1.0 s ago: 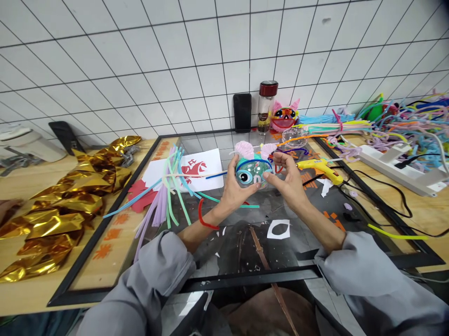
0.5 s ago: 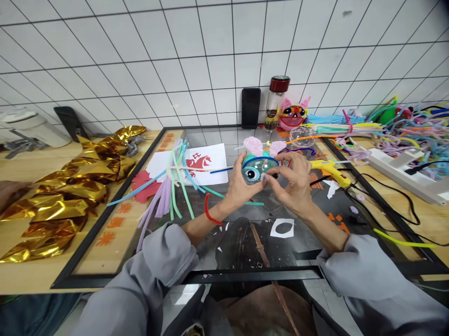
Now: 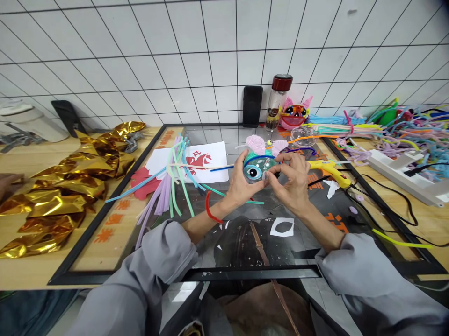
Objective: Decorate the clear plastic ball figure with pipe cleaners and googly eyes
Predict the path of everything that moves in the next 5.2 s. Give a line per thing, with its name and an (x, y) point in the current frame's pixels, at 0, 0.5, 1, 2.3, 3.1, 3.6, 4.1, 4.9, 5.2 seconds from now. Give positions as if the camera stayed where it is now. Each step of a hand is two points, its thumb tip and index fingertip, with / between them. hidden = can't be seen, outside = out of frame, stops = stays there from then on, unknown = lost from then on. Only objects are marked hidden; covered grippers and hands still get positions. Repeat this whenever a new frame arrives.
left hand: (271, 180)/(249, 150) (270, 178)/(247, 151) (267, 180)/(247, 151) (268, 180)/(246, 151) (268, 178)/(247, 151) (265, 176)/(244, 151) (265, 176)/(245, 151) (260, 174)/(248, 152) (264, 178)/(249, 152)
right hand: (268, 171)/(269, 176) (268, 172)/(270, 176) (273, 170)/(290, 144) (263, 172)/(281, 150) (261, 171)/(279, 150) (280, 165)/(286, 154) (273, 173)/(262, 169) (267, 170)/(266, 171) (268, 170)/(267, 171)

